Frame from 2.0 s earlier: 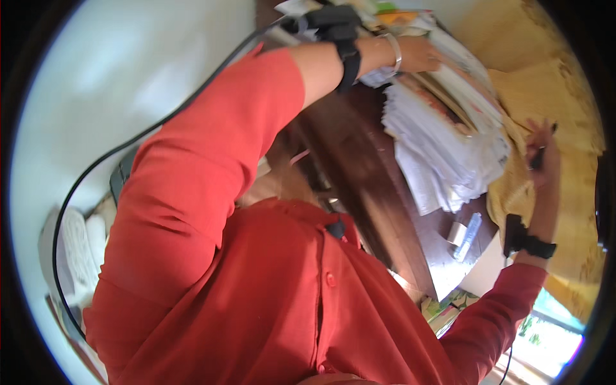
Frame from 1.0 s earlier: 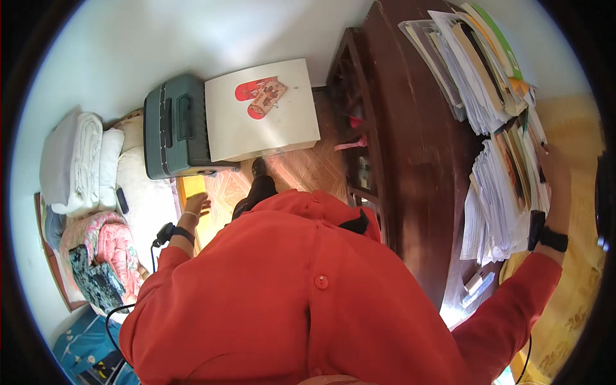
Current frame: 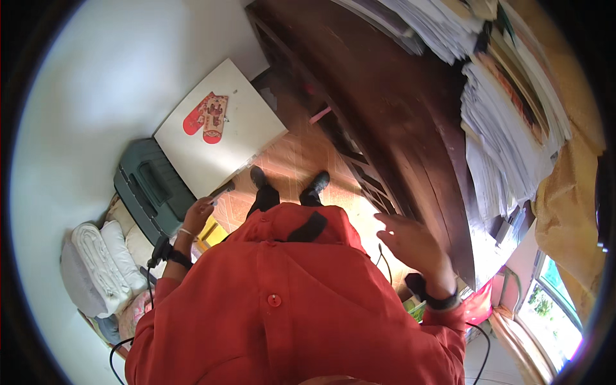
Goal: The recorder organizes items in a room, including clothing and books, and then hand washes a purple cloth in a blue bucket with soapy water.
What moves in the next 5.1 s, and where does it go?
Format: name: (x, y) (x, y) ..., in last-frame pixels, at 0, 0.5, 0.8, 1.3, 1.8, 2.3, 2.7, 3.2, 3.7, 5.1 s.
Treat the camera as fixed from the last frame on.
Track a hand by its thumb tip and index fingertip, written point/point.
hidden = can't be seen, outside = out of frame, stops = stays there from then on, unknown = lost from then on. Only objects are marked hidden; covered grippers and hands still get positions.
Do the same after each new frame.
folded white paper: hidden hidden hidden hidden hidden hidden (257, 66) (252, 129) (242, 145) (311, 202)
left hand: (211, 209)/(209, 200) (204, 148)/(189, 141) (213, 140)/(194, 130) (214, 140)/(194, 133) unknown
right hand: (383, 233)/(381, 216) (302, 136)/(299, 138) (285, 102)/(285, 103) (281, 97)/(284, 98) (288, 97)/(291, 98) (286, 106)/(286, 107) (265, 81)/(262, 74) (261, 133)/(261, 119) (271, 147)/(273, 122) (349, 201)/(377, 158)

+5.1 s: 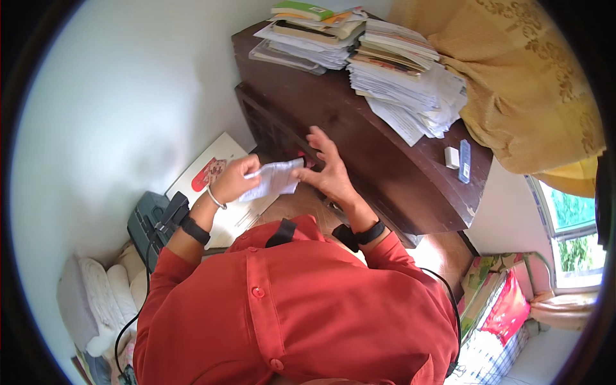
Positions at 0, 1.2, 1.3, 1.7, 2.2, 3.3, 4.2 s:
folded white paper: (272, 179) (306, 170) (336, 105) (446, 36) hidden hidden hidden
left hand: (260, 176)/(250, 173) (298, 172)/(300, 164) (283, 178)/(287, 171) (219, 263)/(220, 261) (216, 261)/(216, 260) (180, 229)/(172, 220) (180, 232)/(177, 224)
right hand: (296, 172)/(307, 140) (318, 145)/(322, 140) (354, 93)/(363, 88) (452, 29)/(457, 34) (436, 33)/(442, 22) (236, 173)/(247, 173) (231, 169)/(233, 165)

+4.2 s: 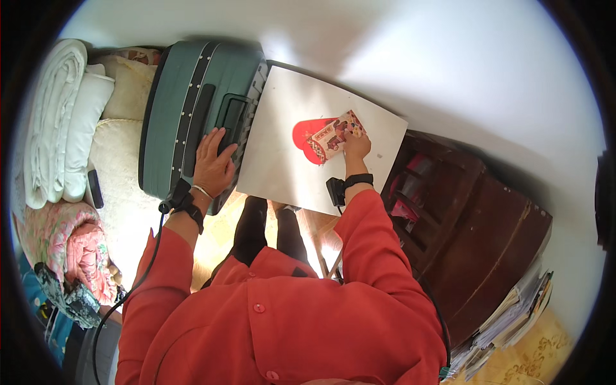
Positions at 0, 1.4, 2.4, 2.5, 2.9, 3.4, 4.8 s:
beige cartoon horse envelope: (335, 136) (274, 165) (272, 150) (294, 166) (356, 248) (423, 311) (480, 366)
red decorated envelope: (308, 132) (308, 125) (332, 122) (343, 122) (387, 177) (430, 223) hidden
left hand: (227, 158)/(234, 145) (263, 162)/(267, 155) (273, 148)/(276, 131) (289, 158)/(293, 138) (346, 221)/(351, 185) (422, 277)/(433, 256) (388, 191)/(394, 197)
right hand: (349, 132)/(357, 133) (317, 136)/(328, 108) (337, 135)/(334, 137) (339, 150)/(336, 149) (344, 228)/(343, 215) (380, 278)/(385, 260) (480, 366)/(476, 359)

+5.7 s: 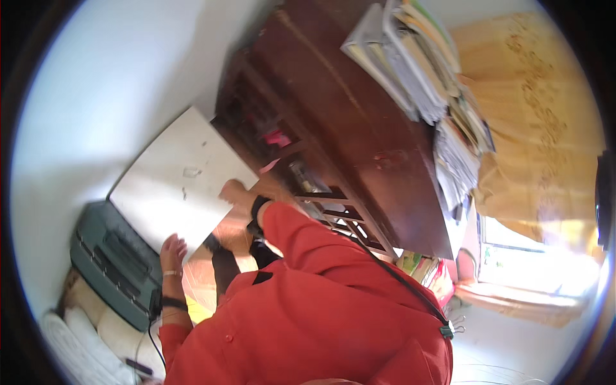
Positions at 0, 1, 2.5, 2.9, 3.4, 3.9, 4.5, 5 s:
left hand: (175, 237)/(176, 233) (179, 245)/(180, 242) (203, 251)/(202, 250) (195, 271)/(194, 269) (198, 287)/(193, 284) (201, 293)/(196, 289) (188, 256)/(186, 252) (191, 265)/(194, 266)
right hand: (220, 197)/(224, 198) (209, 172)/(213, 165) (459, 204)/(467, 200) (469, 190)/(468, 182) (398, 196)/(397, 189) (352, 233)/(351, 225) (339, 288)/(339, 280) (287, 248)/(287, 249)

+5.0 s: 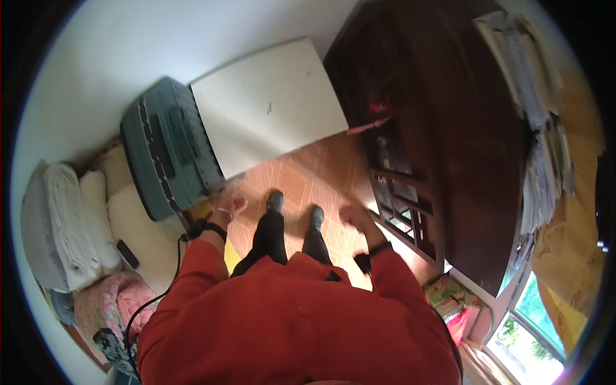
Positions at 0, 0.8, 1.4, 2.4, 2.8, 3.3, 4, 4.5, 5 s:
white bedside cabinet: (269, 108) (269, 108) (267, 123) (300, 205) (307, 225) (308, 229) (309, 228) (320, 245) (342, 266)
left hand: (232, 194)/(235, 196) (233, 167)/(244, 169) (236, 176)/(248, 176) (274, 259)/(283, 257) (288, 277)/(294, 275) (276, 268)/(259, 266) (271, 261)/(255, 261) (286, 280)/(273, 279) (321, 305)/(315, 305)
right hand: (338, 211)/(338, 212) (306, 136)/(305, 137) (309, 145)/(309, 145) (341, 241)/(337, 240) (349, 256)/(345, 255) (365, 239)/(367, 233) (364, 239)/(366, 236) (373, 257)/(375, 256) (394, 280)/(397, 276)

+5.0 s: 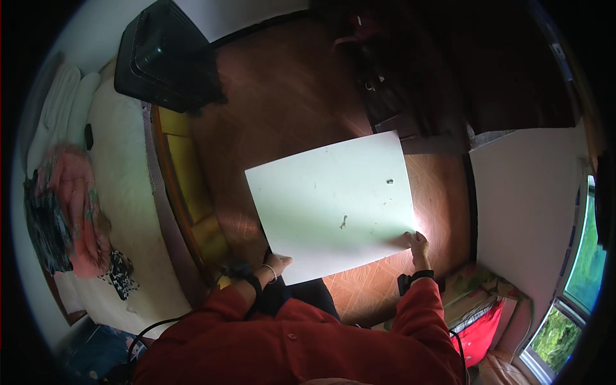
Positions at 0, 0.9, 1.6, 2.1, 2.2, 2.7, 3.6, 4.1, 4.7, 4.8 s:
blue bucket: hidden (317, 321) (308, 340) (308, 340) (308, 340) (308, 340) (308, 340) (308, 340) (301, 363) (302, 361)
left hand: (293, 257)/(287, 259) (261, 199)/(259, 188) (253, 198)/(253, 185) (213, 220)/(213, 204) (214, 224)/(214, 207) (241, 213)/(243, 194) (260, 127)/(259, 123) (301, 203)/(302, 200) (279, 202)/(279, 198) (277, 235)/(279, 230)
right hand: (407, 234)/(412, 232) (317, 333)/(321, 330) (297, 327)/(300, 324) (318, 312)/(315, 311) (318, 314)/(316, 311) (323, 298)/(322, 293) (261, 303)/(265, 301) (224, 295)/(230, 294) (261, 328)/(265, 326) (264, 327)/(269, 326)

